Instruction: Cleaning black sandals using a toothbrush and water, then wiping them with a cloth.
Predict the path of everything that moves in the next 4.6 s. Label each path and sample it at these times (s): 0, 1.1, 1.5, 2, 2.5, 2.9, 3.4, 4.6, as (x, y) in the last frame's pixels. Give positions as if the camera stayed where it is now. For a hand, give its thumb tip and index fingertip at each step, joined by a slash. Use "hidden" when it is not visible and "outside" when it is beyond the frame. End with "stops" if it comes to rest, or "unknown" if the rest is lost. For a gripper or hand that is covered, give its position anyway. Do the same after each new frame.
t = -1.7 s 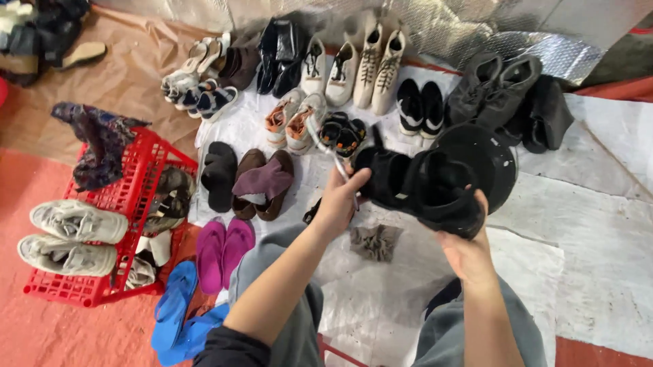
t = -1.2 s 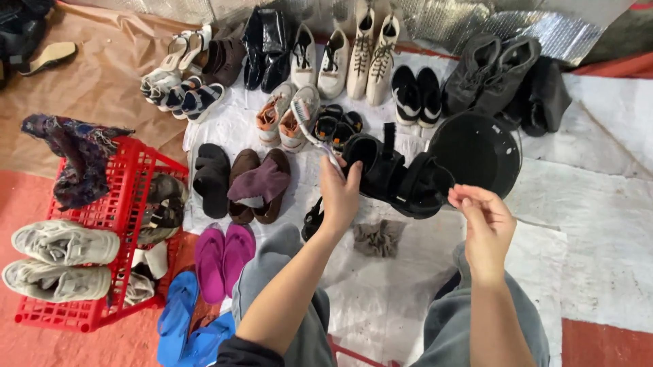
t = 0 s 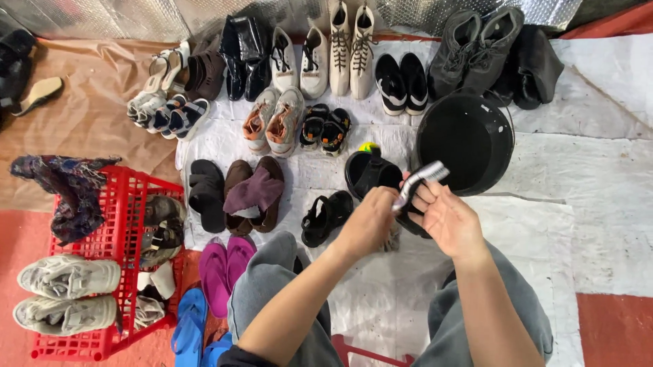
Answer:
black strappy sandal: (388, 187) (364, 232) (409, 160) (440, 141) (436, 172) (445, 170) (414, 175) (388, 182)
white and purple toothbrush: (411, 186) (335, 128) (371, 157) (410, 195) (398, 193) (397, 195) (408, 185) (405, 184)
left hand: (397, 209)/(395, 206) (360, 153)/(353, 164) (380, 179)/(366, 172) (384, 203)/(378, 202) (374, 204)/(368, 202) (376, 208)/(373, 206) (387, 199)/(378, 202) (383, 203)/(374, 207)
right hand: (445, 189)/(416, 171) (390, 198)/(392, 221) (465, 167)/(443, 159) (510, 174)/(492, 154) (511, 173)/(497, 152) (530, 170)/(519, 147) (489, 175)/(451, 147) (480, 175)/(453, 150)

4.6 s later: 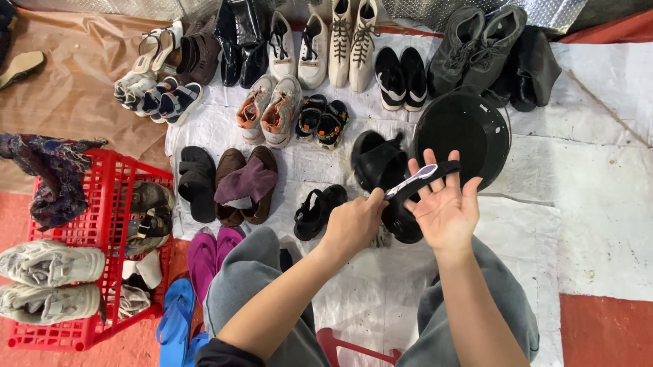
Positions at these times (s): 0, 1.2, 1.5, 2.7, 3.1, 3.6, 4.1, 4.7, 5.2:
black strappy sandal: (388, 181) (392, 187) (427, 173) (419, 163) (416, 167) (438, 158) (416, 165) (413, 169) (425, 173)
white and purple toothbrush: (404, 185) (416, 187) (411, 193) (364, 166) (369, 170) (410, 194) stops
left hand: (381, 203)/(372, 206) (391, 203)/(381, 208) (385, 210)/(376, 214) (417, 212)/(388, 201) (388, 190)/(367, 193) (397, 215)/(385, 222) (400, 215)/(389, 226) (404, 217)/(393, 220) (400, 211)/(389, 219)
right hand: (481, 179)/(455, 152) (499, 185)/(463, 155) (522, 183)/(491, 152) (425, 181)/(419, 181) (432, 178)/(436, 173) (447, 180)/(452, 176) (471, 182)/(451, 163) (464, 175)/(432, 167) (473, 184)/(446, 171)

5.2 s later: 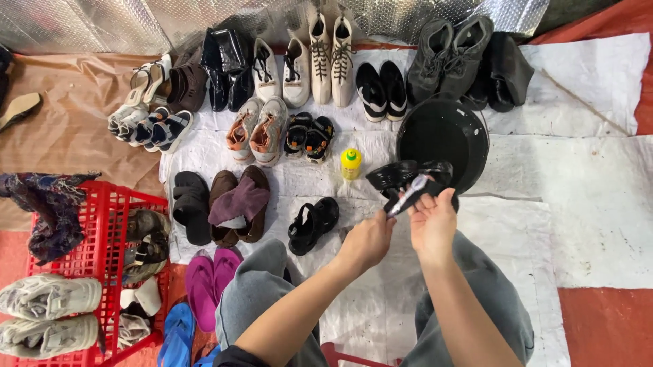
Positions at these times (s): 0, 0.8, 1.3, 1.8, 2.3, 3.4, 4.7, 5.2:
black strappy sandal: (410, 180) (399, 180) (414, 170) (382, 184) (375, 192) (426, 169) (448, 154) (427, 164)
white and purple toothbrush: (403, 200) (399, 200) (402, 204) (391, 188) (397, 196) (388, 203) (371, 196) (381, 207)
left hand: (389, 219)/(381, 228) (385, 221)/(375, 225) (386, 225)/(374, 231) (391, 224)/(386, 205) (389, 225)/(389, 208) (367, 223)/(359, 220) (356, 213)/(348, 214) (366, 216)/(356, 215)
right hand: (456, 187)/(430, 177) (452, 178)/(432, 165) (462, 180)/(451, 160) (434, 200)/(425, 188) (399, 200)/(392, 192) (434, 201)/(449, 164) (502, 203)/(475, 154) (476, 207)/(454, 159)

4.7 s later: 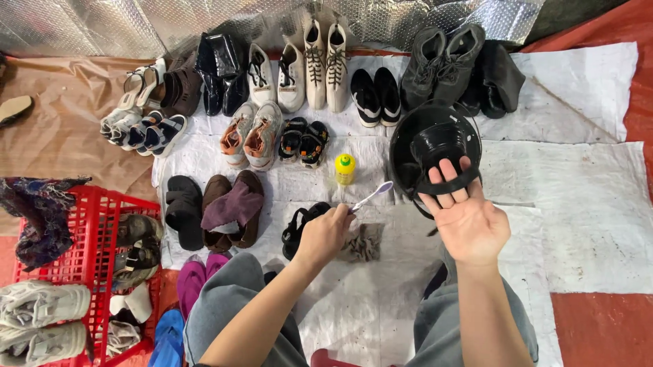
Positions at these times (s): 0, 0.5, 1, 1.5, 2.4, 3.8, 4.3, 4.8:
black strappy sandal: (441, 158) (420, 167) (475, 177) (586, 229) (596, 244) (402, 182) (371, 191) (383, 186)
white and purple toothbrush: (366, 200) (376, 211) (367, 195) (404, 196) (395, 199) (391, 209) (382, 193) (381, 199)
left hand: (351, 216)/(343, 217) (361, 219)/(351, 218) (347, 225)/(349, 209) (385, 218)/(393, 202) (384, 218)/(393, 196) (371, 220)/(366, 224) (365, 209)/(364, 205) (362, 216)/(357, 222)
right hand: (493, 205)/(467, 158) (468, 210)/(447, 163) (507, 213)/(510, 175) (613, 274)/(624, 242) (639, 277)/(629, 250) (469, 181)/(434, 162) (413, 196)/(393, 174) (451, 185)/(410, 164)

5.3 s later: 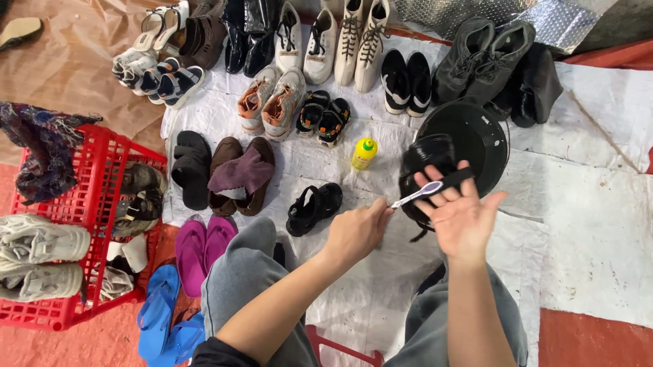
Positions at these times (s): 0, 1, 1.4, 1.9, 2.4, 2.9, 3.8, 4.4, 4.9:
black strappy sandal: (428, 171) (417, 175) (428, 170) (434, 170) (418, 189) (422, 178) (418, 189) (382, 210) (389, 186)
white and purple toothbrush: (412, 197) (373, 164) (432, 241) (405, 191) (396, 183) (407, 196) (368, 166) (339, 145) (306, 131)
left hand: (387, 210)/(377, 216) (400, 194)/(390, 198) (403, 224)/(414, 222) (385, 205)/(377, 200) (375, 198)/(364, 198) (383, 208)/(375, 208) (366, 182)/(359, 191) (358, 173)/(358, 180) (315, 154)/(335, 171)
right hand: (508, 196)/(463, 157) (433, 192)/(445, 157) (447, 197)/(485, 164) (444, 208)/(494, 167) (436, 214)/(478, 167) (443, 215)/(479, 174) (439, 217)/(465, 169) (432, 218)/(421, 197) (451, 218)/(425, 209)

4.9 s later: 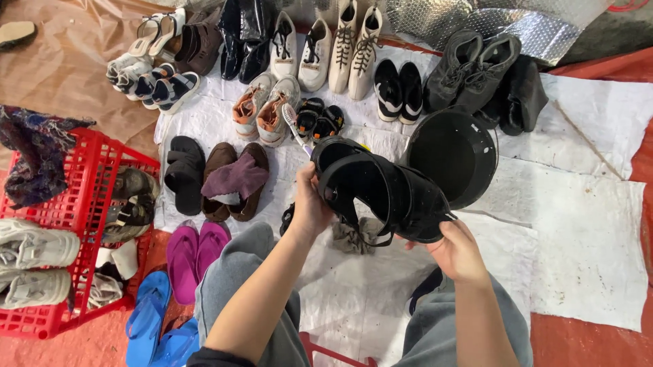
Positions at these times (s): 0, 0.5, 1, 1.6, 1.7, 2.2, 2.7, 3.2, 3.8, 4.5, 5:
black strappy sandal: (382, 192) (420, 187) (415, 194) (416, 182) (423, 172) (394, 182) (424, 168) (429, 165) (419, 173) (382, 197) (372, 200)
white and purple toothbrush: (300, 138) (345, 191) (360, 187) (335, 172) (309, 147) (352, 166) (329, 154) (352, 169) (368, 194) (361, 197) (345, 170)
left hand: (309, 161)/(329, 177) (341, 195)/(335, 193) (340, 197)/(338, 196) (341, 187)/(335, 192) (329, 170)/(323, 177) (365, 190)/(356, 187) (335, 179)/(330, 185) (354, 192)/(354, 188) (350, 212)/(361, 201) (359, 211)/(360, 206) (349, 195)/(352, 192)
right hand: (443, 223)/(417, 213) (467, 227)/(465, 213) (460, 219)/(452, 217) (459, 215)/(450, 210) (462, 209)/(444, 209) (442, 214)/(418, 212) (467, 208)/(445, 202) (456, 204)/(445, 194) (440, 206)/(438, 202) (402, 222)/(403, 214) (394, 231)/(401, 212)

